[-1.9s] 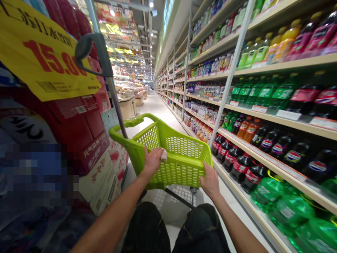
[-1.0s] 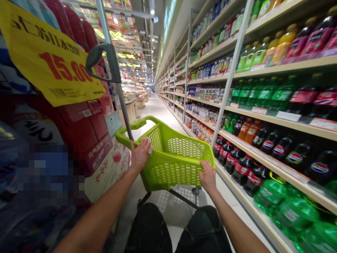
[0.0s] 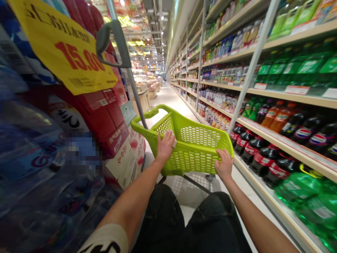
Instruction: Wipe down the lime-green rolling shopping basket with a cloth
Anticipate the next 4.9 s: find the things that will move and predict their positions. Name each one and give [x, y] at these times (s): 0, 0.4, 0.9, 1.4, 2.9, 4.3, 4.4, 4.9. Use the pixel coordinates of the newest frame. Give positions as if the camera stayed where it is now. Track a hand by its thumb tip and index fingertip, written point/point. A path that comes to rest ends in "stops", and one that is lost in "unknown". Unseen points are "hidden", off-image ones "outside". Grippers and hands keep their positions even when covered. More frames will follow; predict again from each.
lime-green rolling shopping basket: [182, 145] [182, 142] [184, 142] [183, 141] [183, 140] [185, 138] stops
crumpled whitish cloth: [172, 139] [179, 140] [182, 140] [197, 144] [164, 132] [189, 155] [191, 157] [212, 148]
left hand: [174, 141]/[178, 136] [184, 145]/[186, 140] [182, 143]/[185, 139] [196, 148]/[201, 144] [164, 137]/[169, 130] [193, 159]/[197, 158] [194, 161]/[198, 160] [212, 159]/[217, 157]
right hand: [218, 160]/[216, 151] [219, 162]/[217, 150] [221, 163]/[223, 150] [229, 163]/[232, 152] [216, 156]/[213, 147] [221, 154]/[215, 144] [222, 155]/[216, 145] [236, 158]/[231, 148]

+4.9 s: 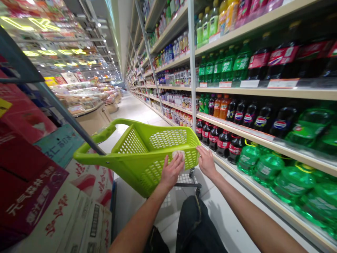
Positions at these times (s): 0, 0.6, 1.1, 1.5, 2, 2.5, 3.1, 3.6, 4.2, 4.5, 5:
lime-green rolling shopping basket: [146, 155] [147, 153] [147, 153] [147, 153] [147, 154] [148, 153] [148, 154] [142, 153] [145, 153] [149, 151] [151, 148]
crumpled whitish cloth: [179, 156] [194, 155] [195, 162] [183, 160] [165, 168] [155, 166] [140, 163] [138, 157] [186, 145] [159, 146] [147, 146]
left hand: [181, 169]/[185, 163] [198, 165]/[200, 162] [200, 169]/[199, 169] [185, 169]/[187, 167] [167, 176]/[171, 174] [154, 177]/[159, 174] [138, 173]/[145, 169] [144, 173]/[135, 157] [126, 158]/[128, 154] [134, 154]/[137, 151] [136, 157]/[143, 150]
right hand: [201, 158]/[195, 149] [216, 166]/[209, 156] [215, 171]/[209, 161] [209, 170]/[203, 161] [197, 169]/[190, 160] [190, 171]/[183, 163] [180, 173]/[172, 166] [140, 161]/[141, 149] [190, 151]/[182, 145] [169, 155]/[158, 148] [153, 155]/[142, 145]

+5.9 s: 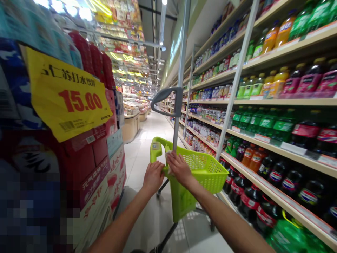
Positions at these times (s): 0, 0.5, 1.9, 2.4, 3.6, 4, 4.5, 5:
lime-green rolling shopping basket: [190, 173] [189, 174] [187, 175] [186, 173] [186, 169] [180, 167] [175, 169] [173, 168]
crumpled whitish cloth: [170, 157] [171, 158] [177, 154] [173, 159] [177, 179] [185, 175] [183, 171] [181, 166]
left hand: [163, 172]/[166, 167] [164, 172]/[169, 166] [179, 153]/[178, 150] [163, 171]/[164, 168] [171, 174]/[171, 171] [173, 175]/[174, 166] [172, 170]/[173, 161] [172, 176]/[176, 165]
right hand: [172, 166]/[166, 161] [173, 163]/[166, 160] [176, 153]/[176, 146] [176, 165]/[169, 165] [176, 180]/[171, 171] [184, 177]/[179, 168] [185, 175]/[180, 166] [183, 174]/[178, 163]

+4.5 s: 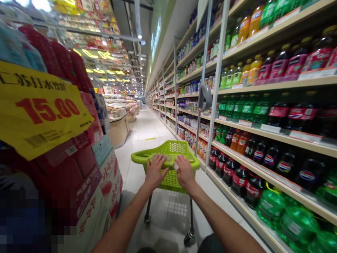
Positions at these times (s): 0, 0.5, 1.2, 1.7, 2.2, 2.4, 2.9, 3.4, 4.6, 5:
crumpled whitish cloth: [176, 165] [174, 161] [172, 160] [149, 159] [159, 160] [163, 161] [156, 161] [149, 162] [173, 163] [162, 159]
left hand: [166, 167]/[166, 157] [167, 172]/[169, 161] [174, 165]/[174, 153] [151, 162]/[153, 156] unknown
right hand: [179, 169]/[173, 161] [177, 168]/[170, 159] [174, 170]/[173, 153] [187, 165]/[185, 153] [190, 166]/[188, 154] [191, 166]/[188, 155] [189, 168]/[186, 156] stops

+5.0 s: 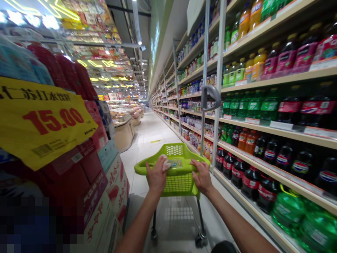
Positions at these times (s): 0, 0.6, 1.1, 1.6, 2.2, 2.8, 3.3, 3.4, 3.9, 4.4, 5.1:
lime-green rolling shopping basket: [173, 169] [173, 168] [174, 168] [174, 168] [176, 169] [176, 168] [176, 168] [176, 168] [176, 167] [179, 168] [182, 169]
crumpled whitish cloth: [165, 164] [170, 164] [189, 161] [183, 163] [210, 160] [205, 161] [213, 160] [203, 161] [186, 163] [179, 167] [201, 157]
left hand: [164, 166]/[166, 159] [164, 174]/[164, 162] [167, 172]/[165, 162] [167, 173]/[165, 163] [171, 173]/[167, 163] [172, 173]/[168, 163] [172, 173]/[169, 163] [173, 173]/[170, 163] [173, 173]/[169, 163] [169, 174]/[165, 166] [164, 175]/[160, 167]
right hand: [194, 172]/[191, 160] [174, 170]/[168, 163] [194, 167]/[188, 163] [190, 173]/[184, 168] [207, 168]/[202, 163] [204, 168]/[200, 161] [208, 167]/[204, 161] [203, 169]/[198, 163] [189, 172]/[184, 166] [185, 172]/[180, 166] [196, 164]/[193, 158]

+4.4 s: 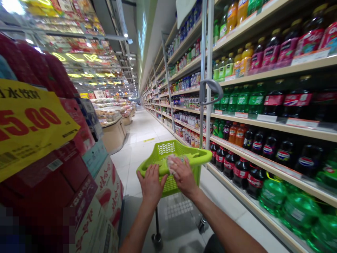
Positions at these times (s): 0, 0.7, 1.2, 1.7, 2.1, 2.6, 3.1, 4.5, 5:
lime-green rolling shopping basket: [173, 166] [176, 167] [176, 167] [172, 169] [171, 171] [173, 175] [174, 177] [175, 177] [177, 177]
crumpled whitish cloth: [173, 164] [195, 153] [183, 156] [195, 158] [199, 168] [212, 163] [222, 162] [220, 166] [213, 161]
left hand: [163, 173]/[159, 165] [158, 174]/[154, 166] [164, 178]/[160, 170] [175, 184]/[171, 169] [183, 185]/[181, 169] [183, 187]/[181, 171] [182, 192]/[180, 174] [174, 196]/[171, 178] [168, 199]/[166, 181]
right hand: [180, 169]/[174, 164] [191, 160]/[187, 155] [184, 162]/[180, 157] [195, 166]/[190, 161] [203, 174]/[199, 168] [213, 168]/[208, 164] [223, 168]/[217, 163] [222, 179]/[215, 172] [211, 171]/[205, 166]

